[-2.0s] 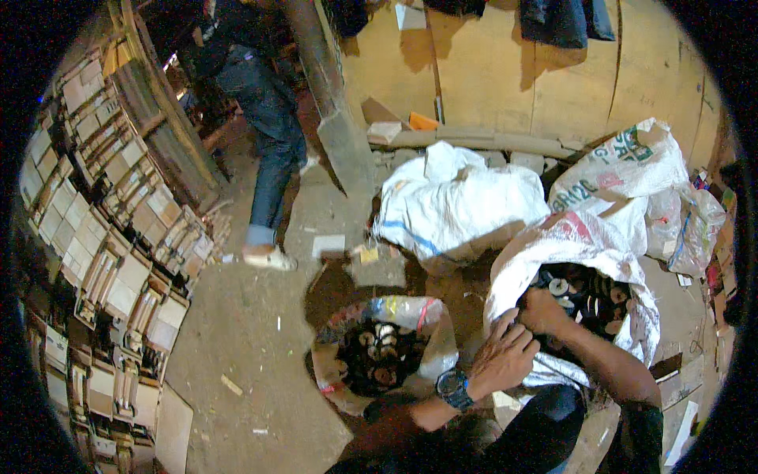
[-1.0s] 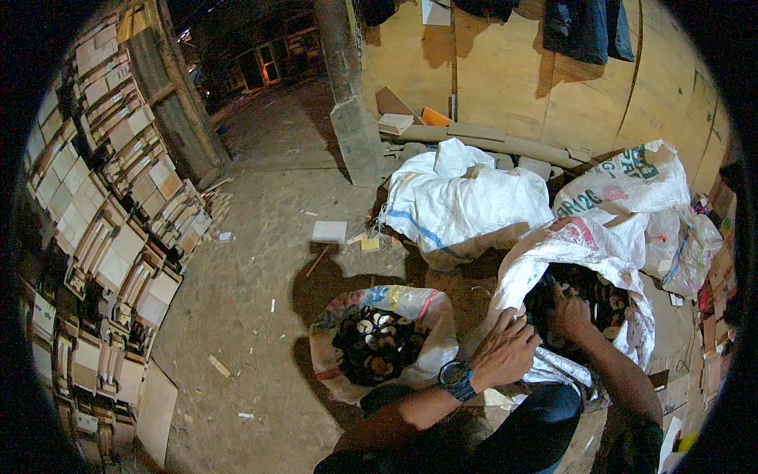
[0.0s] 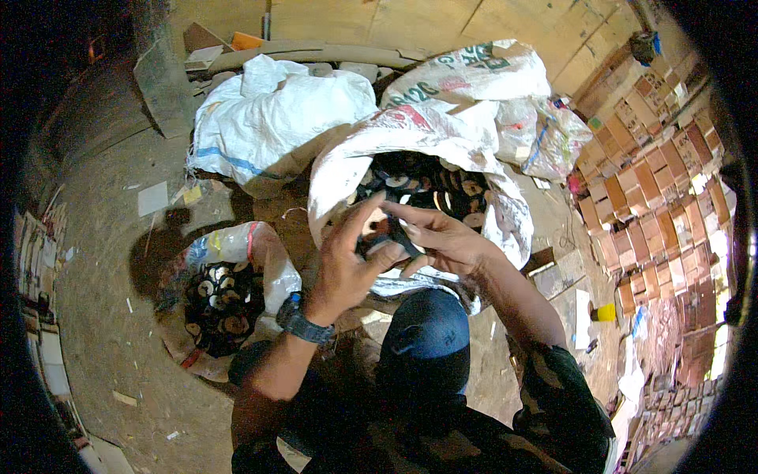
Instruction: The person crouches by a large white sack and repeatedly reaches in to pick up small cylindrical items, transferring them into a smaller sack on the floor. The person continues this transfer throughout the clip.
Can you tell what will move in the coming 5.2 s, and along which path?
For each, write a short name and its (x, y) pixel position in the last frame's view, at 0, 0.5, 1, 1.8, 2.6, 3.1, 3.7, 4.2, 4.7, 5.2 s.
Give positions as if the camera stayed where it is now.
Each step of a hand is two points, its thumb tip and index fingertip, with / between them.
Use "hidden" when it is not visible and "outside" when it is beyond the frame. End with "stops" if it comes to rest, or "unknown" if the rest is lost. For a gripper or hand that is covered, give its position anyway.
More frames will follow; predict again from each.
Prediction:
small handful of black-rimmed wooden discs: (386, 237) (338, 226) (281, 231) hidden hidden hidden hidden hidden hidden hidden
handful of black-rimmed wooden discs: hidden (429, 206) (407, 215) (367, 195) (424, 232) (230, 285) hidden hidden hidden hidden
stack of black-rimmed wooden discs: hidden hidden hidden hidden hidden hidden hidden (377, 225) (391, 174) (301, 214)
left hand: (400, 250)/(376, 204) (329, 207)/(341, 200) (264, 205)/(274, 198) (249, 257)/(237, 239) (291, 241)/(278, 227) (340, 258)/(316, 237) (333, 267)/(325, 248) (331, 271)/(318, 248) (300, 254)/(283, 233) (335, 263)/(329, 245)
right hand: (410, 230)/(385, 205) (425, 203)/(423, 190) (401, 223)/(409, 196) (361, 212)/(379, 203) (427, 254)/(416, 220) (245, 259)/(262, 223) (419, 235)/(390, 215) (372, 220)/(365, 222) (385, 193)/(389, 181) (305, 255)/(308, 168)

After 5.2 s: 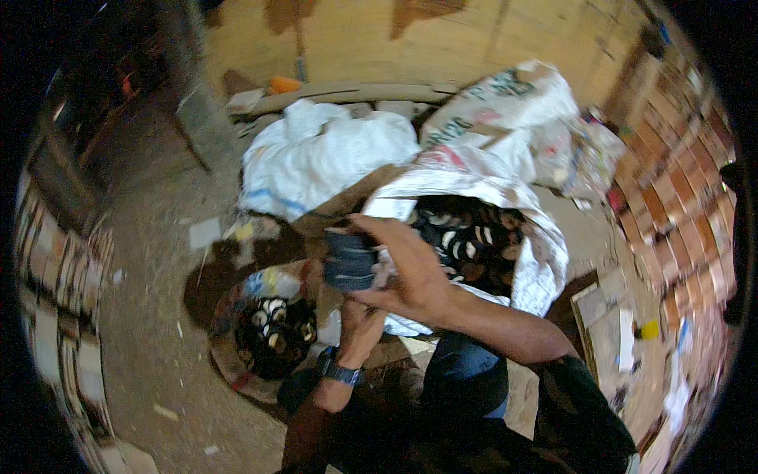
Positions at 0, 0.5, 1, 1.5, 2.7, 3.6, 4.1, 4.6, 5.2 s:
large white woven sack of discs: (468, 243) (458, 236) (450, 250) (450, 252) (452, 251) (455, 259) stops
stack of black-rimmed wooden discs: (349, 261) (287, 285) hidden hidden hidden hidden hidden hidden hidden
stack of black-rimmed wooden discs: hidden hidden hidden hidden (444, 286) (442, 245) (440, 217) (437, 242) (420, 255)
left hand: (382, 301)/(375, 284) (397, 290)/(384, 271) (387, 297)/(376, 283) (363, 308)/(359, 276) (357, 310)/(337, 272) (445, 357)/(428, 323) (442, 351)/(434, 317) (442, 345)/(433, 317) (419, 344)/(420, 327)
right hand: (354, 296)/(353, 220) (300, 318)/(289, 251) (439, 240)/(438, 224) (387, 278)/(396, 264) (449, 297)/(433, 278) (442, 257)/(443, 240) (432, 221)/(429, 210) (426, 249)/(435, 223) (416, 278)/(402, 251)

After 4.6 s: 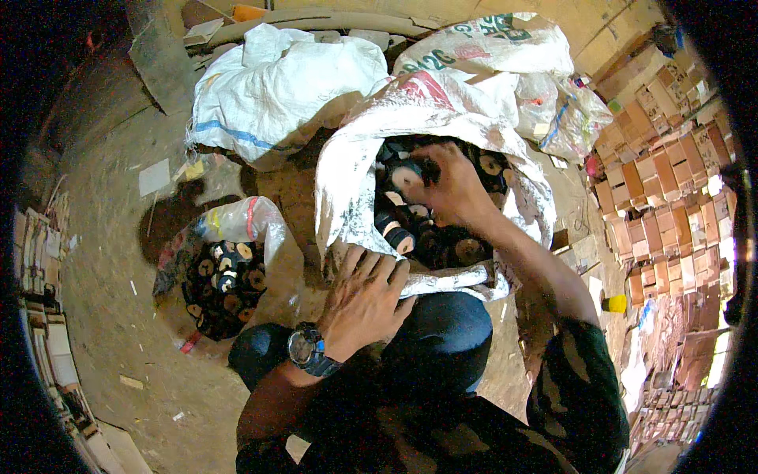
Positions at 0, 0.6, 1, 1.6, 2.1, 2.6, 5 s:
stack of black-rimmed wooden discs: (411, 177) (390, 191) (400, 225) (419, 216) (396, 180) (388, 209) hidden
left hand: (410, 299)/(401, 265) (383, 295)/(385, 275) (387, 289)/(384, 278) (386, 289)/(386, 278) (366, 285)/(370, 261) (353, 260)/(353, 250) (370, 100)/(354, 69)
right hand: (398, 184)/(410, 155) (383, 218)/(369, 184) (414, 248)/(389, 207) (420, 241)/(414, 191) (392, 200)/(382, 166) (403, 220)/(385, 191) (484, 115)/(489, 97)

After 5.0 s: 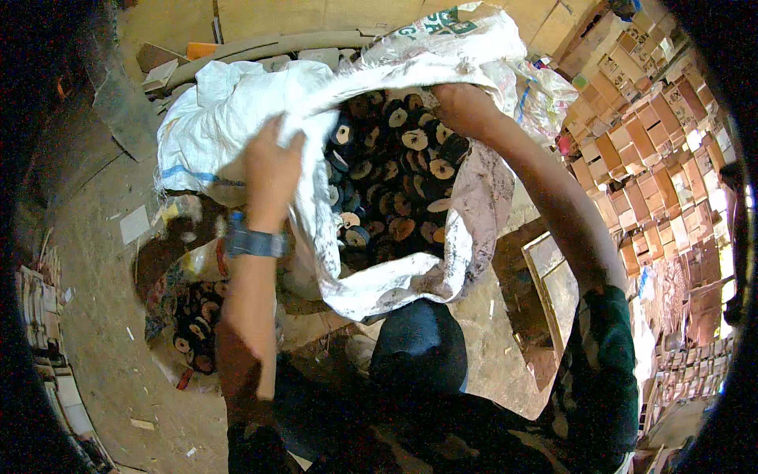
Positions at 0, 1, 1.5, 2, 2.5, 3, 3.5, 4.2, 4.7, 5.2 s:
large white woven sack of discs: (397, 190) (369, 183) (365, 185) (369, 185) (365, 188) (351, 191) (369, 191) (376, 189) (377, 189) (388, 191)
stack of black-rimmed wooden discs: hidden (366, 95) (381, 133) (349, 129) (348, 181) (173, 341) hidden hidden hidden hidden
left hand: (306, 124)/(287, 95) (280, 96)/(281, 82) (271, 97)/(274, 83) (275, 100)/(277, 88) (283, 112)/(283, 96) (280, 99)/(283, 95) (283, 102)/(293, 101) (287, 101)/(298, 104) (289, 101)/(299, 106) (323, 104)/(326, 109)
right hand: (431, 113)/(435, 93) (396, 96)/(391, 61) (390, 140)/(381, 107) (340, 151)/(341, 114) (319, 227)/(338, 137) (318, 196)/(322, 159) (431, 146)/(424, 125) (448, 154)/(441, 137) (450, 150)/(439, 127) (457, 114)/(460, 106)

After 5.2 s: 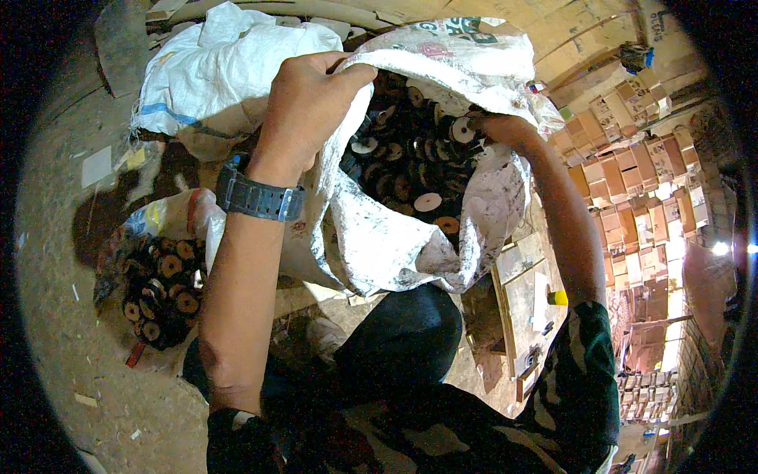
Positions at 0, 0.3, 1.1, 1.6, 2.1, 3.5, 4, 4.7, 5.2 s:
handful of black-rimmed wooden discs: (465, 128) (452, 110) (424, 207) (374, 106) (353, 98) hidden hidden hidden hidden
left hand: (370, 70)/(364, 77) (369, 71)/(361, 81) (348, 63)/(354, 72) (330, 54)/(336, 54) (332, 54)/(338, 55) (361, 40)/(341, 77) (360, 50)/(347, 81) (360, 51)/(345, 77) (365, 53)/(345, 74)
right hand: (466, 120)/(467, 112) (457, 108)/(458, 100) (425, 213)/(435, 196) (361, 116)/(359, 92) (341, 121)/(344, 87) (430, 105)/(431, 81) (432, 91)/(435, 66) (401, 107)/(406, 77) (404, 120)/(409, 86)

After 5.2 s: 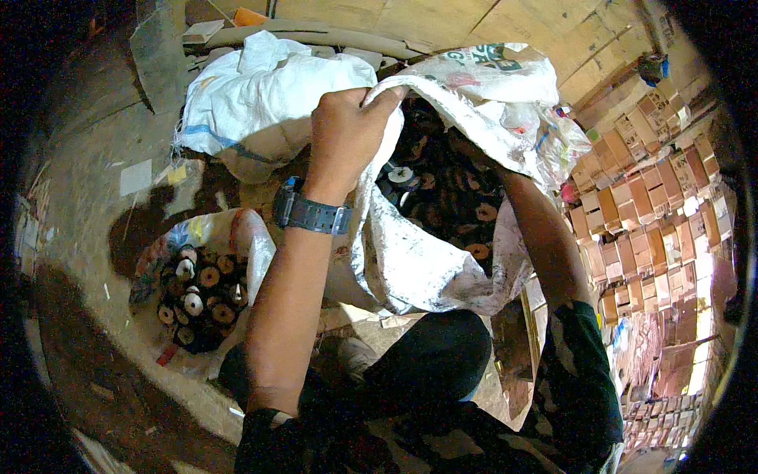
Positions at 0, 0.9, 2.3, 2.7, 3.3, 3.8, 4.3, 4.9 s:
large white woven sack of discs: (438, 201) (411, 203) (455, 205) (458, 209) (448, 207) (419, 203) (426, 209) (448, 207)
long stack of black-rimmed wooden discs: hidden hidden hidden hidden (468, 167) (212, 209) hidden hidden
left hand: (398, 91)/(381, 109) (395, 98)/(377, 113) (409, 94)/(396, 121) (412, 102)/(398, 127) (399, 101)/(389, 124) (408, 99)/(392, 118) (405, 98)/(386, 117) (403, 93)/(398, 118)
right hand: (436, 151)/(440, 118) (351, 197)/(348, 151) (497, 164)/(489, 145) (500, 179)/(490, 159) (463, 205)/(444, 151) (224, 249)/(187, 166) (462, 170)/(458, 155) (468, 159)/(467, 144)

